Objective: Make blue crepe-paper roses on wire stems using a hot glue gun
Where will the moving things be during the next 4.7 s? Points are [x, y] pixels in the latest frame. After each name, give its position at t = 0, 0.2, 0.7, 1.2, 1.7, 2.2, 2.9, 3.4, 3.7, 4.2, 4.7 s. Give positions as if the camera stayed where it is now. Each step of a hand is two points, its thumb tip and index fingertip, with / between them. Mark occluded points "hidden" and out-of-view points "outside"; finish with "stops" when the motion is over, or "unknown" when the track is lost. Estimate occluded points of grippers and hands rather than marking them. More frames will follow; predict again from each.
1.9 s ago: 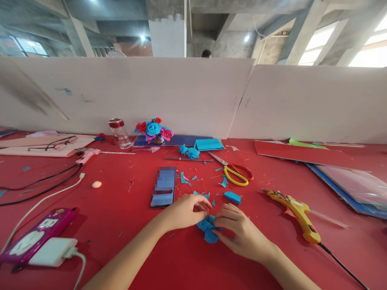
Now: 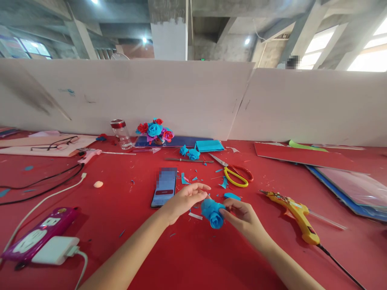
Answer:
blue crepe-paper rose on wire stem: [213, 213] [216, 210] [215, 198] [214, 196] [218, 203] [219, 203] [208, 213] [209, 209] [210, 210] [215, 204] [216, 199]
left hand: [208, 193]/[211, 191] [208, 193]/[212, 188] [208, 192]/[207, 178] [210, 195]/[207, 179] [212, 208]/[214, 187] [207, 199]/[209, 179] [208, 205]/[216, 194] [206, 213]/[209, 214] [206, 216]/[210, 213] [210, 212]/[212, 207] [208, 204]/[212, 200]
right hand: [219, 208]/[223, 216] [223, 204]/[225, 213] [225, 195]/[224, 201] [223, 193]/[223, 199] [226, 201]/[228, 205] [223, 210]/[231, 215] [216, 220]/[211, 218] [221, 216]/[217, 223] [221, 216]/[214, 219] [222, 204]/[222, 208] [224, 200]/[224, 205]

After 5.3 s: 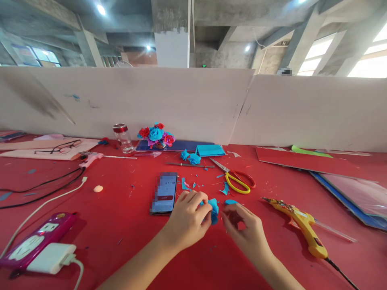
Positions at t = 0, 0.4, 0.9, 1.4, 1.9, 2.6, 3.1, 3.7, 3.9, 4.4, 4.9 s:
blue crepe-paper rose on wire stem: [213, 210] [212, 211] [212, 210] [210, 210] [209, 214] [211, 220] [211, 221] [215, 213] [216, 211] [214, 218] [214, 206]
left hand: [206, 210]/[210, 212] [207, 210]/[211, 212] [207, 210]/[212, 211] [206, 211]/[211, 194] [208, 213]/[208, 191] [209, 217]/[210, 200] [210, 215]/[211, 199] [209, 206]/[209, 195] [209, 208]/[210, 197] [210, 209]/[213, 202] [205, 194]/[205, 189]
right hand: [223, 214]/[223, 218] [219, 214]/[219, 216] [217, 213]/[216, 215] [218, 210]/[216, 214] [216, 212]/[215, 215] [215, 213]/[216, 219] [218, 213]/[217, 213] [225, 206]/[223, 202] [225, 206]/[223, 202] [219, 211]/[219, 215] [224, 203]/[222, 208]

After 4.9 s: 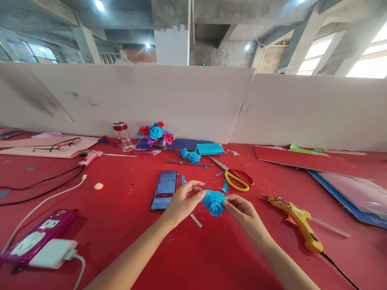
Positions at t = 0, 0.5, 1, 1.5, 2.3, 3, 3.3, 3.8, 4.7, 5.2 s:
left hand: [205, 191]/[205, 186] [208, 198]/[207, 191] [208, 203]/[212, 204] [168, 180]/[176, 173] [159, 183]/[168, 179] [167, 184]/[174, 181] [201, 194]/[200, 205] [204, 202]/[201, 208] [206, 202]/[210, 202] [203, 202]/[208, 200]

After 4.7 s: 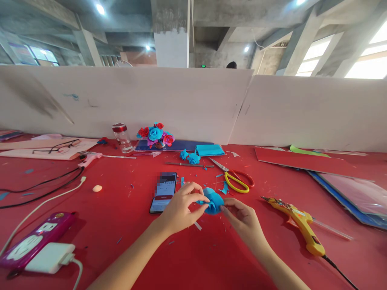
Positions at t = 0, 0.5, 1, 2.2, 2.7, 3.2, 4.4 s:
blue crepe-paper rose on wire stem: [213, 201] [212, 201] [212, 200] [216, 200] [215, 197] [211, 207] [212, 210]
left hand: [205, 204]/[210, 204] [203, 204]/[207, 202] [203, 205]/[206, 203] [207, 205]/[212, 205] [204, 198]/[208, 202] [205, 208]/[207, 211] [204, 212]/[206, 211]
right hand: [221, 206]/[220, 208] [221, 207]/[219, 209] [219, 206]/[218, 207] [222, 206]/[226, 210] [219, 206]/[222, 210] [220, 212]/[214, 210] [219, 214]/[214, 214]

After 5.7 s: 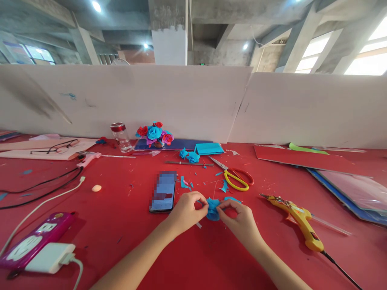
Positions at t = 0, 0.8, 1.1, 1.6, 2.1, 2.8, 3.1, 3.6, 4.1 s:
blue crepe-paper rose on wire stem: [213, 209] [213, 213] [214, 203] [213, 206] [212, 209] [210, 215] [209, 218] [209, 211] [215, 202]
left hand: [206, 206]/[209, 208] [208, 203]/[210, 200] [206, 195]/[204, 185] [209, 202]/[209, 193] [210, 203]/[209, 196] [212, 206]/[211, 203] [214, 209]/[211, 205] [207, 192]/[209, 195] [211, 204]/[209, 200]
right hand: [218, 207]/[218, 211] [216, 207]/[216, 198] [224, 200]/[223, 195] [222, 201]/[221, 196] [220, 203]/[217, 197] [214, 209]/[213, 208] [212, 211]/[211, 212] [217, 205]/[217, 211] [226, 199]/[225, 203]

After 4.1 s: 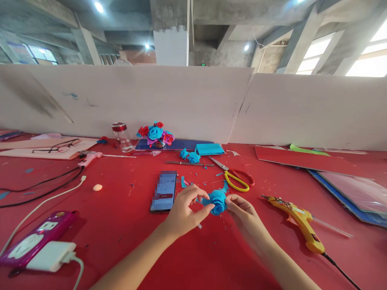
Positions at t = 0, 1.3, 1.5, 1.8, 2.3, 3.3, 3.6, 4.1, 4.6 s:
blue crepe-paper rose on wire stem: [216, 202] [219, 193] [218, 195] [218, 197] [223, 200] [220, 201] [219, 202] [217, 204] [223, 204]
left hand: [211, 204]/[209, 200] [210, 194]/[210, 191] [213, 194]/[213, 195] [211, 193]/[212, 196] [210, 194]/[216, 201] [218, 213]/[214, 191] [216, 206]/[213, 191] [215, 200]/[211, 193] [207, 189]/[210, 189]
right hand: [226, 199]/[225, 203] [231, 195]/[230, 197] [230, 198]/[229, 199] [233, 200]/[229, 196] [235, 199]/[232, 199] [232, 199]/[233, 200] [231, 199]/[231, 201] [228, 201]/[229, 204] [237, 199]/[236, 203]

